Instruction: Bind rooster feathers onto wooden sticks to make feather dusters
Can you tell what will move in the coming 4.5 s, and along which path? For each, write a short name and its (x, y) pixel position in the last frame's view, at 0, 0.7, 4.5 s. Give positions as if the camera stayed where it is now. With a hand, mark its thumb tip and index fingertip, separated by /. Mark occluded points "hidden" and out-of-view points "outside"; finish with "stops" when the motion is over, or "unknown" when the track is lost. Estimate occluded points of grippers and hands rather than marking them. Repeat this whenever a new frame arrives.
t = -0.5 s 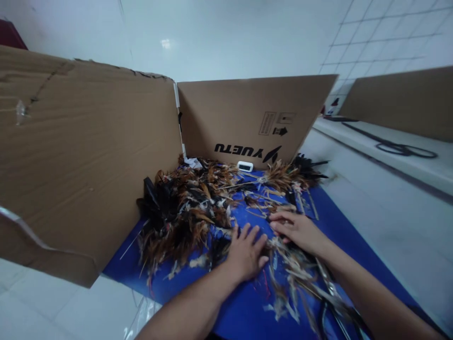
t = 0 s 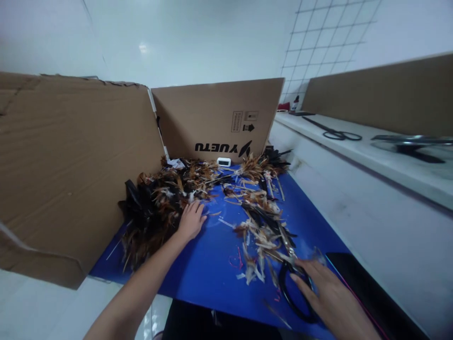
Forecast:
heap of loose feather scraps: (256, 234) (256, 234) (229, 196)
left hand: (208, 217)/(207, 206) (293, 330)/(301, 320) (245, 215)/(245, 204)
right hand: (295, 274)/(292, 263) (310, 283)/(309, 262) unknown

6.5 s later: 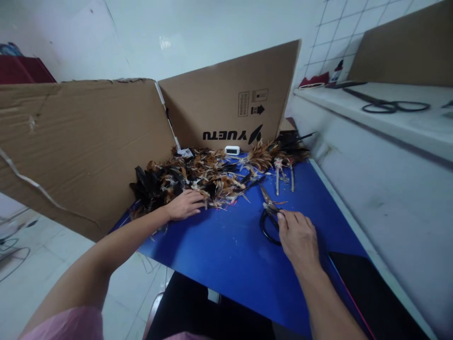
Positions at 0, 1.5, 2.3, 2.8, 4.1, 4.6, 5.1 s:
left hand: (199, 212)/(206, 206) (174, 242)/(176, 223) unknown
right hand: (280, 215)/(280, 212) (270, 223)/(265, 216) (264, 228)/(261, 223) (262, 232)/(258, 228) (254, 234)/(252, 232) (245, 236)/(240, 232) (237, 209)/(238, 209)

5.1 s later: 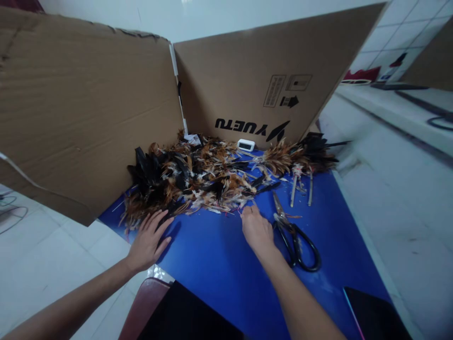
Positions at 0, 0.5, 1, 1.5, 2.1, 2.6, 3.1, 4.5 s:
thin pink string: (241, 212) (237, 222) (244, 228) (249, 229) (253, 225) (249, 228) (243, 229) (244, 228)
left hand: (169, 238)/(174, 220) (225, 226)/(235, 218) (244, 226)/(244, 230) (243, 228)/(243, 230) (243, 225)/(243, 220) (244, 225)/(243, 221) (241, 225)/(244, 222) (241, 224)/(243, 234)
right hand: (244, 215)/(244, 214) (246, 226)/(246, 234) (251, 224)/(249, 231) (258, 222)/(259, 229) (263, 223)/(265, 225) (252, 231)/(252, 225) (249, 230)/(246, 234) (249, 230)/(245, 232)

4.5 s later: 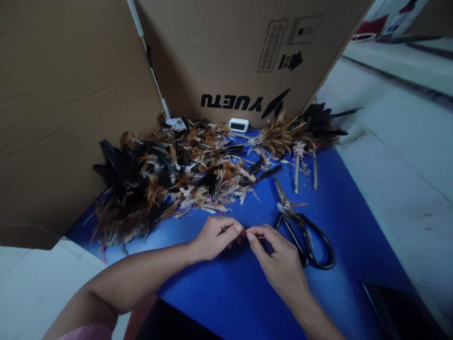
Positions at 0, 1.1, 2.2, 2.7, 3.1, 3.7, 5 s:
thin pink string: (245, 232) (246, 237) (246, 242) stops
left hand: (242, 228)/(245, 238) (243, 236)/(246, 239) (244, 240)/(247, 240) stops
right hand: (251, 234)/(246, 236) (252, 236)/(251, 239) (252, 239)/(252, 245) stops

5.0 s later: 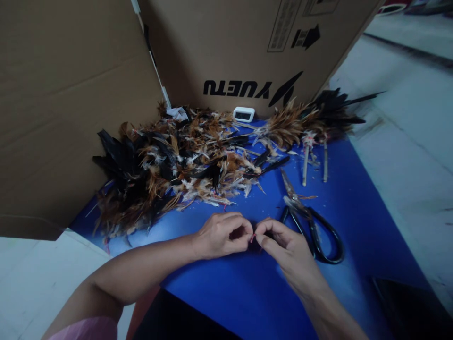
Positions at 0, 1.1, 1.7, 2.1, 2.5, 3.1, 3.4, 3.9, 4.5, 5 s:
thin pink string: (253, 238) (254, 240) (254, 240) (255, 239) (255, 240) (256, 238) (255, 235) (255, 234) (254, 225) (260, 222)
left hand: (249, 236)/(251, 237) (249, 238)/(251, 239) (249, 239)/(252, 240) (249, 239)/(252, 240) (249, 239)/(253, 240) (249, 239)/(252, 239) (249, 235)/(249, 235) (245, 226)/(246, 222) (244, 225)/(246, 226) (239, 224)/(242, 224)
right hand: (257, 235)/(258, 238) (257, 238)/(259, 242) (257, 238)/(258, 242) (258, 236)/(260, 239) (260, 237)/(263, 242) (259, 235)/(257, 236) (258, 235)/(256, 236) (258, 230)/(255, 232) (263, 227)/(259, 228) (278, 224)/(274, 226)

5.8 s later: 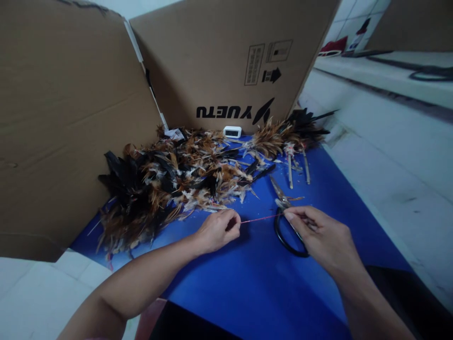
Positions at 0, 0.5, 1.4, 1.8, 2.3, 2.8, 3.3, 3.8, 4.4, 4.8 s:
thin pink string: (262, 218) (270, 225) (361, 208) (342, 213) (347, 219) (352, 226) (359, 235) stops
heap of loose feather scraps: (217, 185) (217, 185) (217, 185) (217, 185) (217, 185) (217, 185) (225, 181) (227, 181) (233, 187) (233, 187)
left hand: (236, 228)/(239, 227) (237, 226)/(239, 227) (206, 178)/(208, 175) (200, 178)/(201, 175) (196, 176)/(196, 172) (194, 178)/(198, 168) (232, 209)/(238, 191) (221, 182)/(225, 179) (234, 170)/(236, 171) (232, 166)/(236, 167)
right hand: (288, 214)/(285, 215) (298, 209)/(298, 211) (393, 206)/(391, 200) (360, 210)/(356, 211) (358, 206)/(360, 215) (354, 204)/(351, 203) (273, 222)/(268, 221) (249, 233)/(249, 239) (246, 236)/(248, 243) (255, 225)/(251, 222)

